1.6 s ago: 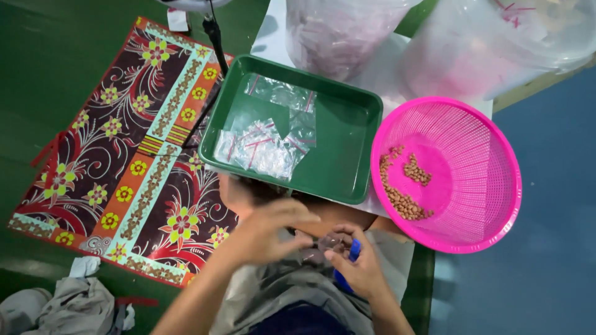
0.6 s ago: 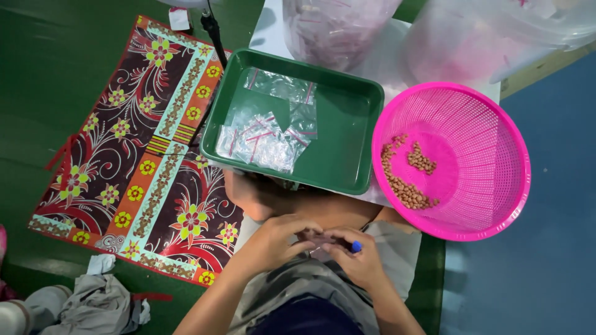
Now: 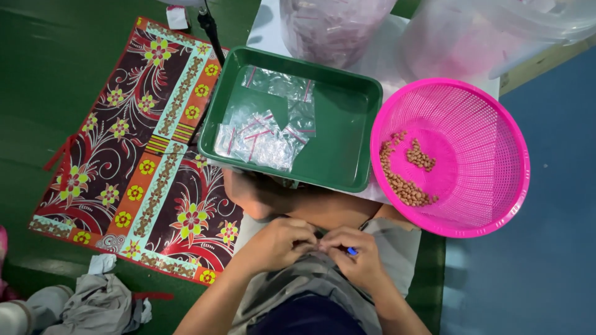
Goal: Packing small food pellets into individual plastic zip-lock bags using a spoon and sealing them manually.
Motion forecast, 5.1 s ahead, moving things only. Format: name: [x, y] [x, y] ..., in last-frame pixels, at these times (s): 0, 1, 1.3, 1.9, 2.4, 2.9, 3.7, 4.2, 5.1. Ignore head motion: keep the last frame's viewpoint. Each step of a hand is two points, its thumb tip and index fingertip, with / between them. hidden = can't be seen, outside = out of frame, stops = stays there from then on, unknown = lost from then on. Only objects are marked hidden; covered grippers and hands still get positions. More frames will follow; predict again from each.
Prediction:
blue plastic spoon: [350, 252] [344, 245] [343, 248] [340, 249] [335, 248] [341, 248] [348, 251] [357, 244] [353, 245]
small clear zip-lock bag: [292, 140] hidden hidden [299, 130] [285, 116] [293, 132] [320, 221] [318, 225] [320, 216]
right hand: [328, 251]/[323, 248] [335, 234]/[327, 237] [333, 233]/[325, 239] [328, 237]/[322, 242] [322, 237]/[317, 242] [326, 238]/[323, 232] [339, 232]/[339, 221] [332, 234]/[332, 225] [328, 237]/[332, 231]

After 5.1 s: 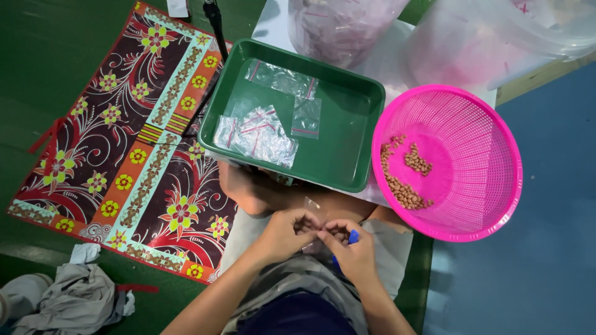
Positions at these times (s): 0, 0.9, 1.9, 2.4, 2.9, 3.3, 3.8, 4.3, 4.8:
blue plastic spoon: [347, 246] [348, 249] [461, 201] [429, 192] [439, 203] [445, 198] [349, 172] [406, 259] [355, 253]
small clear zip-lock bag: [316, 216] [314, 223] [302, 200] [312, 197] [314, 199] [312, 178] [310, 150] [303, 169] [319, 250]
left hand: [315, 237]/[316, 229] [315, 240]/[315, 240] [295, 215]/[298, 211] [303, 213]/[306, 209] [306, 210]/[306, 207] [311, 185]/[307, 181] [314, 158]/[309, 145] [313, 180]/[308, 173] [311, 254]/[315, 244]
right hand: [322, 236]/[327, 231] [326, 237]/[327, 236] [513, 242]/[486, 218] [441, 209]/[437, 195] [453, 217]/[443, 206] [468, 221]/[457, 207] [361, 208]/[363, 192] [459, 321]/[430, 281] [328, 250]/[325, 243]

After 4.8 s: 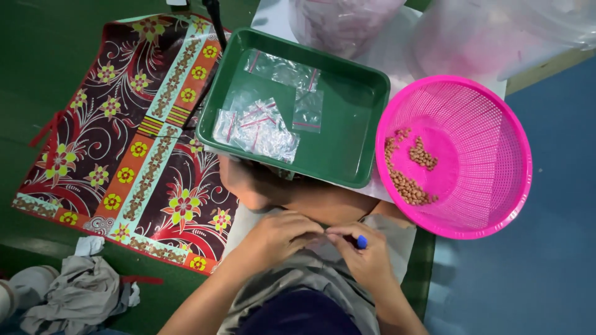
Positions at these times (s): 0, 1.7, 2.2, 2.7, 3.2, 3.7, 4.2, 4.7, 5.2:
blue plastic spoon: [359, 243] [358, 239] [359, 239] [360, 240] [350, 260] [364, 246] [364, 243] [353, 252] [356, 236]
small clear zip-lock bag: [308, 111] [308, 111] [304, 109] [306, 123] [316, 223] [328, 214] [328, 207] [315, 213] [322, 221]
left hand: [314, 244]/[318, 234] outside [299, 126]/[303, 125] [293, 110]/[295, 117] [297, 205]/[300, 205] [310, 213]/[312, 209] [309, 219]/[309, 216] [320, 238]/[315, 238] [313, 232]/[316, 224]
right hand: [331, 240]/[328, 233] [334, 200]/[333, 211] [336, 200]/[337, 214] [336, 200]/[338, 214] [327, 244]/[322, 219] [342, 220]/[344, 214] [339, 221]/[351, 211] [326, 237]/[326, 232] [332, 230]/[339, 232]

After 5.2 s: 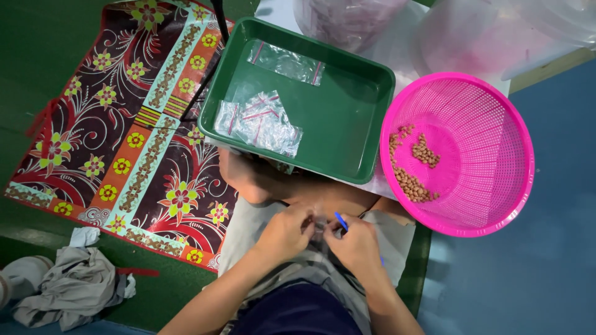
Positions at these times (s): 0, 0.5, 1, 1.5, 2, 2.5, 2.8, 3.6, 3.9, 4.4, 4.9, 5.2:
blue plastic spoon: [354, 234] [350, 224] [352, 227] [359, 225] [357, 227] [357, 248] [420, 239] [446, 195] [456, 181] [460, 183] [462, 179] [465, 177]
small clear zip-lock bag: [319, 219] [321, 231] [315, 208] [314, 206] [313, 206] [312, 203] [287, 172] [291, 173] [290, 172] [291, 172] [290, 168] [308, 154]
left hand: [310, 230]/[315, 222] [307, 231]/[312, 230] [308, 212]/[309, 209] [304, 208]/[305, 205] [304, 207]/[305, 203] [296, 205]/[298, 200] [268, 188]/[268, 181] [275, 188]/[274, 179] [275, 189]/[274, 179] [275, 188]/[274, 178] [278, 183]/[277, 173] [291, 167]/[289, 158]
right hand: [330, 228]/[337, 230] [329, 231]/[334, 232] [332, 229]/[328, 219] [334, 223]/[332, 218] [332, 224]/[331, 216] [342, 224]/[335, 216] [495, 254]/[457, 240] [479, 209]/[462, 198] [485, 204]/[474, 191] [488, 203]/[477, 190] [492, 203]/[479, 188] [493, 204]/[483, 188]

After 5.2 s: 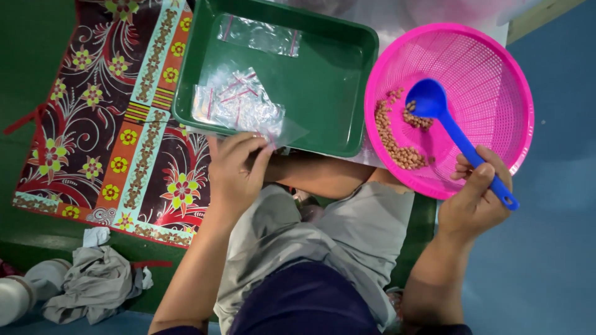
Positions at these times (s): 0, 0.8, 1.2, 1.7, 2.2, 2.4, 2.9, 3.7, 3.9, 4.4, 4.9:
blue plastic spoon: [458, 139] [410, 137] [335, 145] [375, 222] [349, 212] [348, 211] [357, 221] [356, 225] [355, 227] [345, 228] [347, 222]
small clear zip-lock bag: [282, 135] [296, 123] [293, 115] [300, 159] [307, 206] [308, 209] [334, 193] [329, 198] [327, 200] [311, 202] [310, 213]
left hand: [270, 150]/[266, 142] [297, 129]/[287, 119] [305, 124]/[289, 116] [313, 181]/[314, 174] [314, 207]/[305, 197] [308, 207]/[304, 207] [191, 31]/[157, 14] outside outside [305, 216]/[307, 192] [305, 209]/[307, 206]
right hand: [489, 166]/[479, 148] [429, 179]/[417, 156] [351, 187]/[350, 166] [366, 219]/[371, 193] [317, 205]/[318, 204] [317, 202]/[316, 202] [349, 190]/[348, 188] [346, 195]/[343, 195] [343, 197]/[341, 197] [323, 208]/[321, 204] [321, 211]/[321, 203]

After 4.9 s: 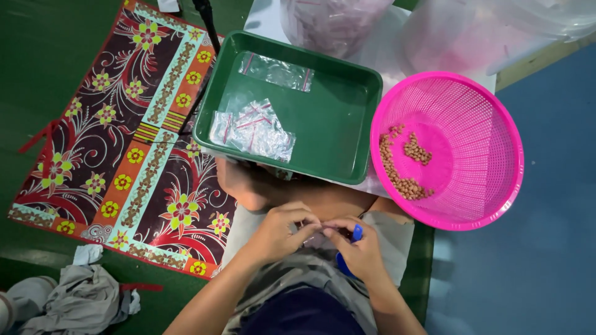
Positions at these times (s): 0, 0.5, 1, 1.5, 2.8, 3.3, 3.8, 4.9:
blue plastic spoon: [351, 247] [352, 238] [357, 237] [351, 239] [445, 312] [425, 301] [388, 281] [391, 234]
left hand: [315, 230]/[317, 227] [313, 235]/[316, 229] [313, 231]/[314, 226] [313, 236]/[317, 232] [314, 230]/[315, 227] [316, 228]/[318, 224] outside outside
right hand: [327, 235]/[327, 226] [326, 236]/[325, 231] [330, 235]/[330, 231] [327, 238]/[326, 235] outside unknown

